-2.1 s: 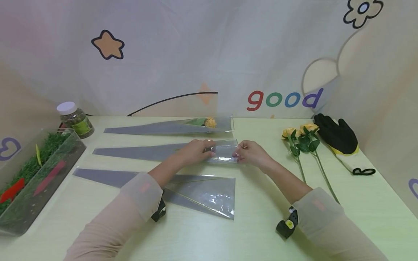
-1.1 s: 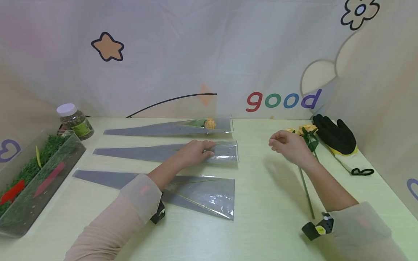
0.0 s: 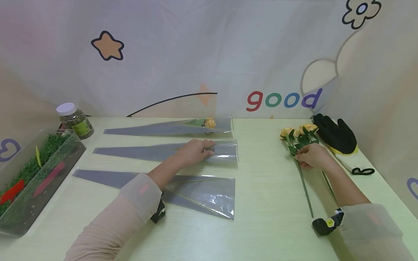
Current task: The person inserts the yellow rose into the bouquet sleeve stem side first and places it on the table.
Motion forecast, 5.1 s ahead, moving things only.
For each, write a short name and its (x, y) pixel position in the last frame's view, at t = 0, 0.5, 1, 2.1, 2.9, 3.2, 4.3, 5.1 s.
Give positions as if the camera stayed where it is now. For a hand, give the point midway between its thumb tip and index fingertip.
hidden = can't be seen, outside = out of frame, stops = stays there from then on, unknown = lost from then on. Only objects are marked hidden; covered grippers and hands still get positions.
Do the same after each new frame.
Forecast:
yellow rose: (294, 152) (293, 151) (293, 143) (293, 128) (289, 128) (284, 130) (269, 132) (264, 135)
right hand: (292, 156) (290, 154) (290, 143) (291, 126) (286, 126) (282, 128) (269, 128) (267, 130)

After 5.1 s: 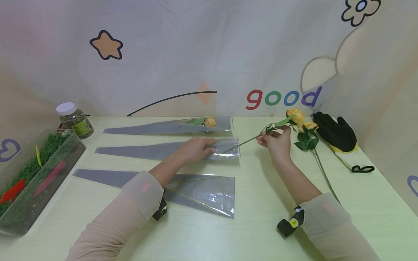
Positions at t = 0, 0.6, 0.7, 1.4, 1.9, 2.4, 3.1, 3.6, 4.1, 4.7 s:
yellow rose: (263, 133) (260, 136) (258, 136) (252, 136) (248, 136) (243, 137) (241, 138) (240, 139) stops
right hand: (267, 128) (269, 129) (268, 129) (264, 130) (259, 132) (255, 132) (252, 132) (258, 131) (261, 129) (257, 129)

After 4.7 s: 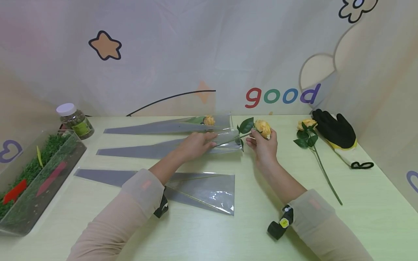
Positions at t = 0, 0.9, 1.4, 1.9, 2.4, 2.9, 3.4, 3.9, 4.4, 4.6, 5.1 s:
yellow rose: (236, 138) (235, 141) (230, 141) (228, 141) (225, 140) (223, 139) (222, 138) (220, 137) (220, 138) (218, 138) (216, 140)
right hand: (256, 127) (257, 128) (251, 130) (251, 131) (248, 132) (246, 133) (244, 135) (239, 134) (228, 142) stops

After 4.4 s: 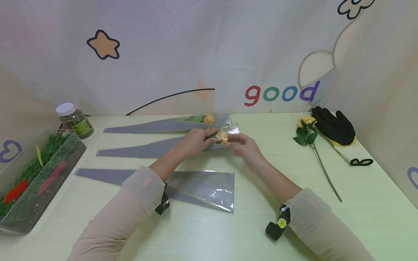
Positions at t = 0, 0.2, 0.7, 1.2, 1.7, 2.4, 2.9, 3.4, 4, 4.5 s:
yellow rose: (218, 136) (217, 137) (215, 138) (216, 139) (213, 141) (212, 141) (194, 145) stops
left hand: (219, 134) (220, 134) (219, 134) (219, 134) (216, 135) (216, 135) (207, 134) (185, 160) (154, 171) (156, 181)
right hand: (228, 140) (226, 141) (225, 142) (225, 141) (232, 137) (240, 133) (238, 140) (226, 180) (224, 186) (228, 183)

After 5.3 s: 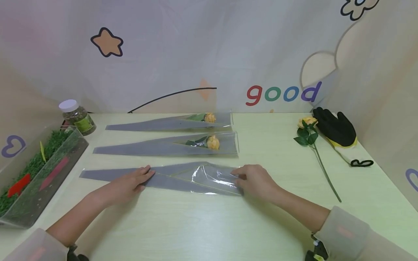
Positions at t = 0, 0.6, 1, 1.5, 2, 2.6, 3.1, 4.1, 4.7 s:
right hand: (234, 175) (236, 167) (240, 163) (240, 168) (240, 169) (240, 166) stops

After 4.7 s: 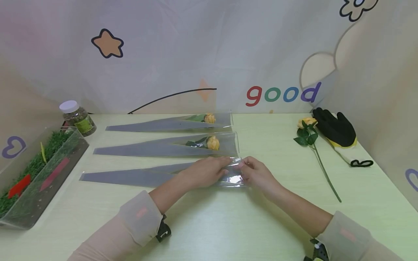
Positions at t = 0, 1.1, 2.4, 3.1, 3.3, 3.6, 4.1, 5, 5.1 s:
yellow rose: (314, 146) (314, 146) (309, 142) (297, 136) (296, 134) (296, 134) (298, 132) (282, 136) (281, 136)
right hand: (240, 165) (314, 144) (302, 137) (294, 129) (293, 128) (295, 128) (299, 126) (284, 130) (283, 130)

